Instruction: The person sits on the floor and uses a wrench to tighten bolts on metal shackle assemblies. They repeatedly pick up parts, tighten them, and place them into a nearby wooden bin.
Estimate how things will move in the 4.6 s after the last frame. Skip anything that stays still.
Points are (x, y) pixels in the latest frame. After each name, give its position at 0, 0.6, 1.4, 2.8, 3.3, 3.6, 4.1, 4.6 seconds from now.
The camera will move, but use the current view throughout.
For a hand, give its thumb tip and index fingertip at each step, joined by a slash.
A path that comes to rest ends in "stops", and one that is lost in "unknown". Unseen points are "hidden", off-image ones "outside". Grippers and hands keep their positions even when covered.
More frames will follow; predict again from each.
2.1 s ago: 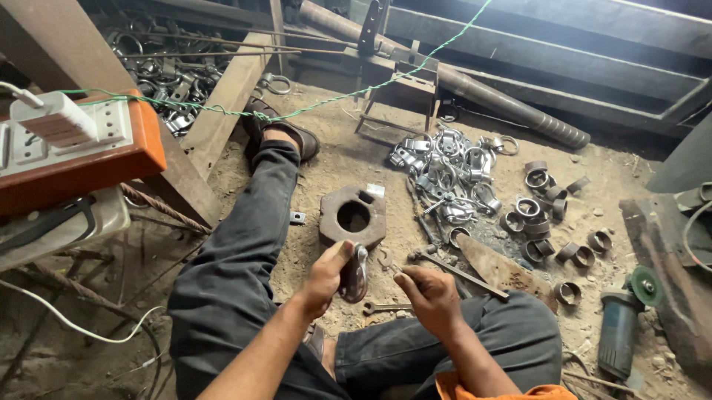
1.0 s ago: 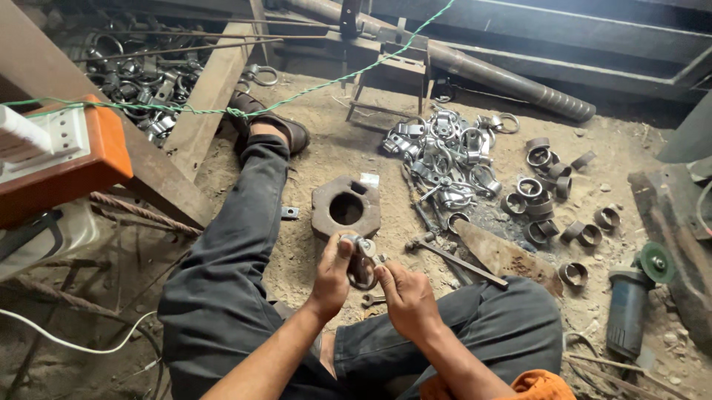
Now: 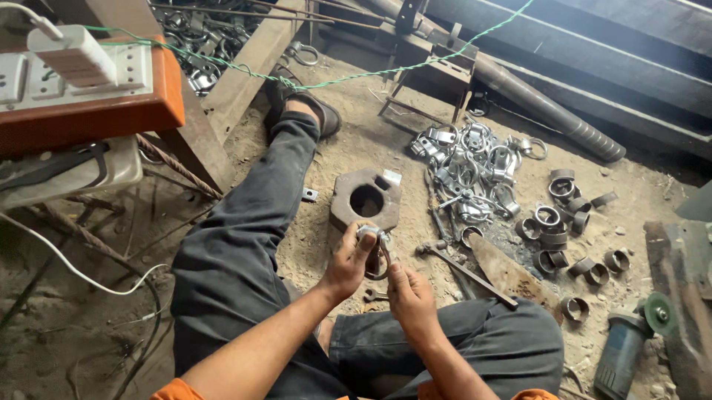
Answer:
steel shackle ring: (377, 260) (370, 277) (383, 258) (380, 255) (384, 255) (368, 272) (375, 274) (390, 282)
flat metal hanger with bearing eye: (368, 238) (369, 268) (375, 237) (375, 238) (378, 235) (371, 259) (374, 261) (389, 260)
open-ended wrench: (388, 259) (409, 265) (396, 266) (391, 275) (389, 264) (399, 272) (415, 258) (417, 254)
small steel nut: (383, 236) (389, 258) (390, 238) (386, 233) (391, 236) (383, 254) (386, 255) (402, 261)
left hand: (369, 235)/(377, 232) (377, 234)/(391, 260) (377, 237)/(381, 231) (369, 223)/(382, 226) (377, 229)/(387, 229) (379, 236)/(389, 254) (377, 235)/(390, 246) (391, 247)/(400, 250)
right hand: (396, 265)/(393, 290) (411, 270)/(425, 274) (401, 269)/(394, 290) (394, 270)/(386, 287) (398, 267)/(392, 288) (402, 281)/(413, 301) (403, 271)/(405, 269) (403, 266)/(408, 259)

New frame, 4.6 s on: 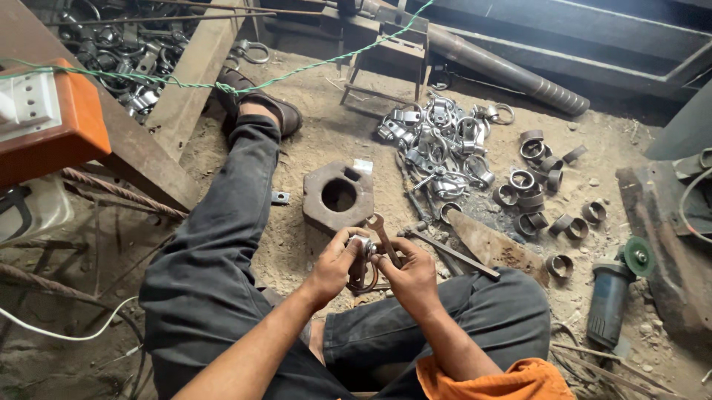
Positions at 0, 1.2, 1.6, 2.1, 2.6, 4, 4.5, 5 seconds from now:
steel shackle ring: (363, 273) (362, 270) (362, 270) (363, 270) (362, 271) (345, 259) (336, 257) (337, 258)
flat metal hanger with bearing eye: (359, 251) (359, 246) (358, 245) (360, 245) (358, 246) (339, 247) (331, 246) (333, 249)
open-ended wrench: (386, 241) (394, 234) (391, 235) (388, 237) (387, 237) (393, 235) (406, 219) (377, 249)
left hand: (359, 238)/(370, 240) (362, 241)/(367, 235) (361, 240)/(367, 234) (362, 240)/(367, 234) (361, 241)/(367, 235) (331, 222)/(347, 224) (321, 222)/(346, 227) (324, 222)/(347, 228)
right hand: (374, 256)/(378, 247) (380, 248)/(384, 242) (377, 249)/(381, 243) (374, 251)/(378, 243) (374, 251)/(379, 244) (384, 249)/(390, 239) (409, 250)/(402, 233) (385, 254)/(376, 244)

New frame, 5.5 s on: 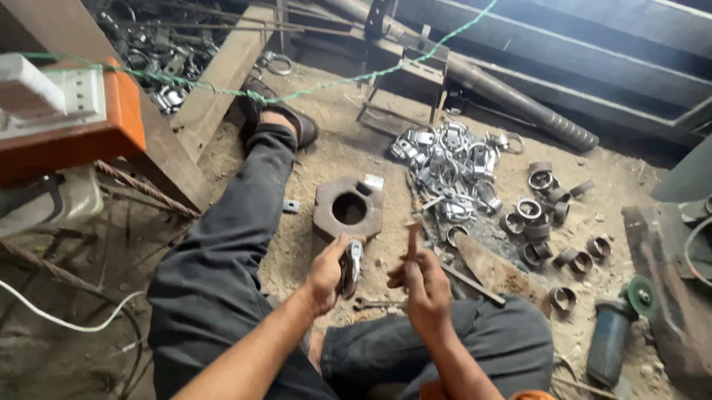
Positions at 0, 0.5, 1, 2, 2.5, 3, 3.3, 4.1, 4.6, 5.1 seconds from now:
steel shackle ring: (350, 272) (386, 277) (389, 278) (403, 268) (385, 279) (374, 279) (375, 292) (366, 292) (363, 294) (354, 296)
flat metal hanger with bearing eye: (348, 261) (382, 258) (384, 258) (403, 250) (382, 256) (356, 233) (339, 226) (345, 227) (346, 227) (337, 234)
open-ended wrench: (413, 244) (410, 253) (415, 253) (431, 254) (413, 252) (394, 259) (386, 274) (374, 275) (372, 281) (372, 281)
metal-handled hammer: (462, 279) (462, 279) (462, 279) (462, 279) (462, 279) (462, 279) (462, 279) (462, 279) (462, 279) (442, 260)
long steel bolt: hidden (372, 247) (366, 250) (366, 266) hidden hidden hidden hidden hidden hidden
left hand: (344, 236)/(363, 240) (367, 254)/(375, 237) (368, 252)/(371, 253) (359, 262)/(350, 273) (377, 260)/(383, 265) (357, 241)/(361, 236) (340, 228)/(342, 226) (343, 232)/(346, 229) (347, 232)/(346, 230) (333, 240)/(329, 236)
right hand: (400, 267)/(395, 263) (390, 269)/(390, 261) (393, 268)/(393, 261) (409, 260)/(411, 255) (392, 266)/(392, 262) (379, 274)/(381, 268) (375, 283)/(382, 278) (368, 289)/(376, 279) (371, 297)/(369, 288) (435, 265)/(447, 251)

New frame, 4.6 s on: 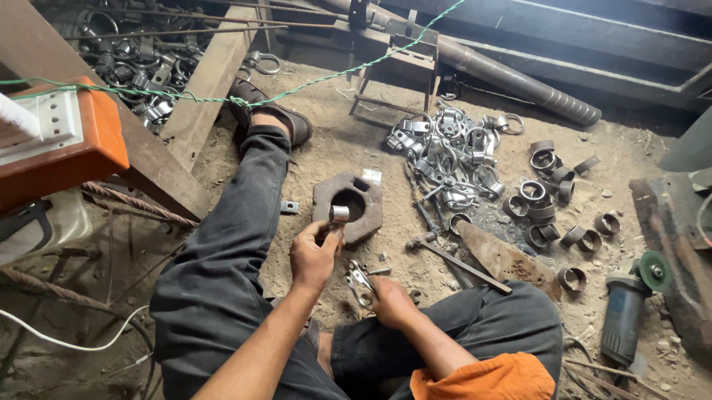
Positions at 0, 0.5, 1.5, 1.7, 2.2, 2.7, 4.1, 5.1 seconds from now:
metal-handled hammer: (461, 266) (437, 250) (370, 224) (363, 244) (373, 240) (365, 242) (402, 245) (407, 259)
left hand: (339, 229)/(338, 226) (327, 238)/(323, 234) (325, 238)/(322, 234) (325, 238)/(322, 232) (331, 235)/(326, 235) (328, 240)/(326, 234) (326, 241)/(318, 228) (330, 213)/(324, 237)
right hand: (371, 291)/(369, 282) (432, 254)/(444, 238) (382, 250)/(372, 253) (377, 258)/(367, 261) (383, 259)/(380, 266) (378, 262)/(375, 273) (397, 263)/(412, 245) (367, 289)/(381, 287)

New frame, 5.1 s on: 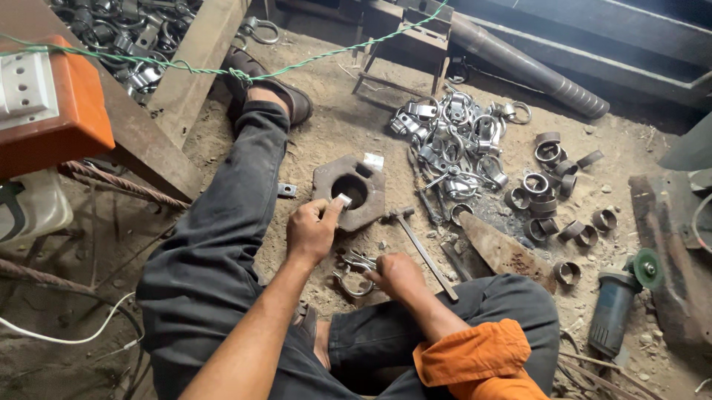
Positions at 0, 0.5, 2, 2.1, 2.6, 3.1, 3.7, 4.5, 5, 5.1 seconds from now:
flat metal hanger with bearing eye: (339, 204) (336, 208) (384, 220) (387, 228) (380, 220) (377, 224) (372, 219) (344, 215) (331, 215) (332, 217)
metal-handled hammer: (424, 253) (424, 253) (424, 253) (424, 253) (424, 253) (424, 253) (413, 235) (403, 206) (358, 234) (356, 234)
left hand: (339, 198)/(330, 222) (333, 223)/(319, 214) (350, 227)/(351, 217) (353, 229)/(356, 219) (379, 240)/(378, 222) (386, 247)/(375, 214) (379, 242)/(371, 214) (330, 217)/(335, 218) (327, 221)/(321, 216) (327, 222)/(324, 218)
right hand: (369, 275)/(383, 274) (364, 274)/(376, 274) (388, 253)/(395, 220) (397, 240)/(394, 211) (388, 239)/(386, 220) (384, 246)/(370, 230) (400, 235)/(404, 220) (405, 230)/(400, 231) (370, 248)/(364, 258) (369, 249)/(362, 258)

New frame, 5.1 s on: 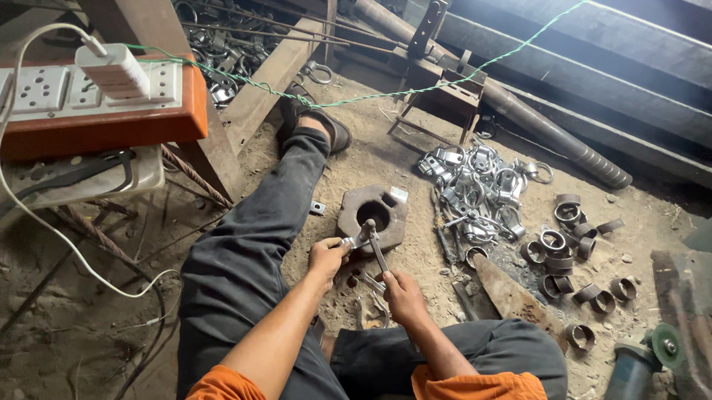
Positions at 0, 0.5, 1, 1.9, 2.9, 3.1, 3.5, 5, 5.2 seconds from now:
flat metal hanger with bearing eye: (355, 240) (361, 240) (351, 240) (358, 237) (350, 234) (358, 226) (357, 216) (365, 221) (364, 221)
metal-handled hammer: (378, 254) (430, 232) (369, 251) (380, 246) (396, 241) (407, 243) (413, 243) (433, 245) (437, 245)
left hand: (350, 244)/(347, 240) (350, 245)/(342, 240) (348, 244)/(341, 243) (352, 244)/(346, 243) (350, 245)/(344, 246) (347, 229)/(354, 234) (342, 218)/(355, 224) (350, 223)/(363, 231) (349, 225)/(361, 232)
right hand: (386, 273)/(378, 282) (431, 262)/(421, 270) (394, 262)/(401, 273) (400, 262)/(405, 272) (413, 258)/(417, 268) (413, 259)/(418, 269) (412, 259)/(417, 274) (425, 260)/(431, 268) (425, 260)/(430, 271)

